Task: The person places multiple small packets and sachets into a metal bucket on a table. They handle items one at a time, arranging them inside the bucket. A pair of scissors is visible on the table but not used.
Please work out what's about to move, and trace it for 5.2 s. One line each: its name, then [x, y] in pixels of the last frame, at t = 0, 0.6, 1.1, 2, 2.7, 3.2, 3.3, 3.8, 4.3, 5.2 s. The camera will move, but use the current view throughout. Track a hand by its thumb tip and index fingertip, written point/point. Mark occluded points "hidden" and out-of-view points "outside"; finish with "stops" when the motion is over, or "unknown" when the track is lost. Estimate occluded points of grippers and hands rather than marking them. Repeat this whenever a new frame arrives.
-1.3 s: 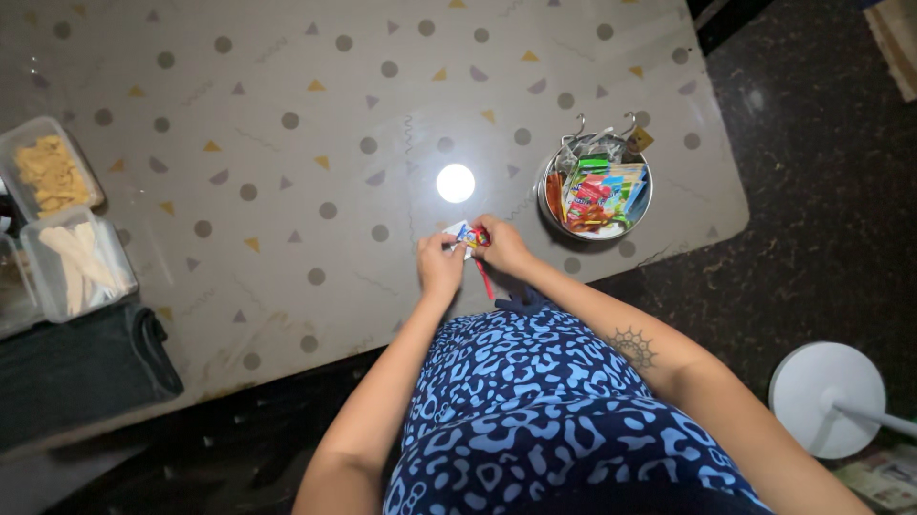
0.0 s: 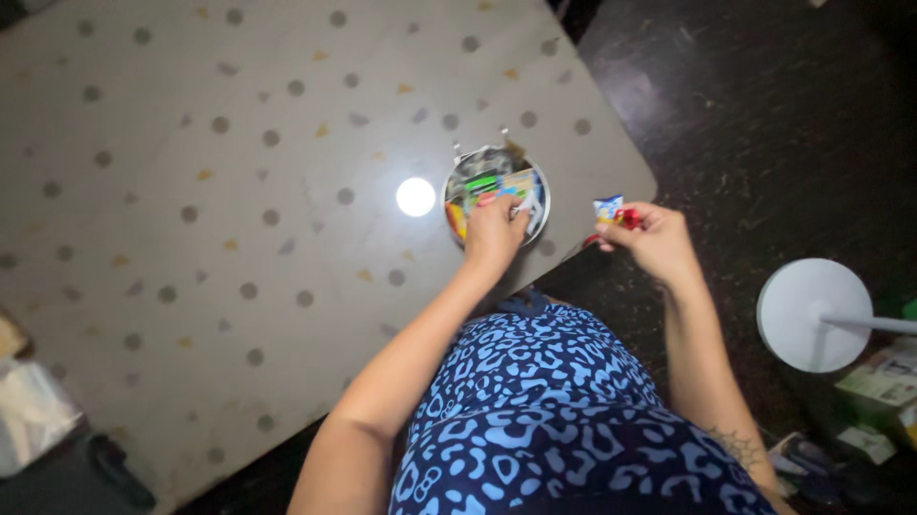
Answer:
bunch of blue-white and red sachets: [616, 215] [620, 207] [599, 202] [525, 207] [518, 229] [517, 232] [515, 234] [515, 228] stops
orange-red sachet: hidden hidden hidden hidden hidden hidden hidden [517, 194] [534, 181] [537, 193]
left hand: [525, 210]/[518, 204] [534, 194]/[532, 193] [533, 187]/[520, 190] [501, 269]/[486, 250] [499, 267]/[484, 251] [497, 248]/[489, 237] [498, 243]/[491, 238] [500, 224]/[492, 220] [476, 221]/[467, 205] [535, 216]/[524, 209]
right hand: [602, 226]/[603, 217] [613, 218]/[611, 208] [594, 215]/[591, 206] [535, 207]/[521, 202] [526, 236]/[514, 228] [532, 236]/[527, 223] [529, 233]/[528, 230] [509, 230]/[502, 216] [539, 185]/[535, 181] [553, 198]/[542, 171]

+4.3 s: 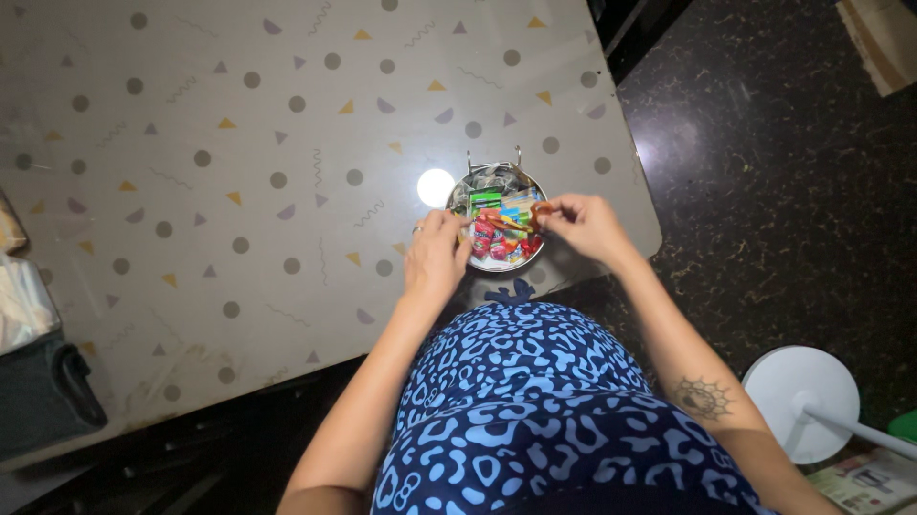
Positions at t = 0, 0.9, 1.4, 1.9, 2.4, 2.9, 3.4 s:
round metal bucket with hooks: [497, 217] [497, 217] [497, 217] [497, 217] [497, 217] [486, 218] [473, 208]
yellow packet: [459, 233] [459, 233] [461, 239] [463, 245] [465, 250] [436, 221] [436, 221]
left hand: [471, 240]/[466, 222] [531, 250]/[523, 240] [477, 236]/[477, 208] [480, 232]/[479, 220] [470, 218]/[463, 200] [460, 271]/[431, 249] [430, 233]/[426, 228]
right hand: [544, 219]/[542, 213] [551, 239]/[548, 209] [555, 222]/[554, 209] [549, 218]/[548, 207] [543, 229]/[566, 196] [519, 243]/[525, 235] [509, 238]/[511, 231]

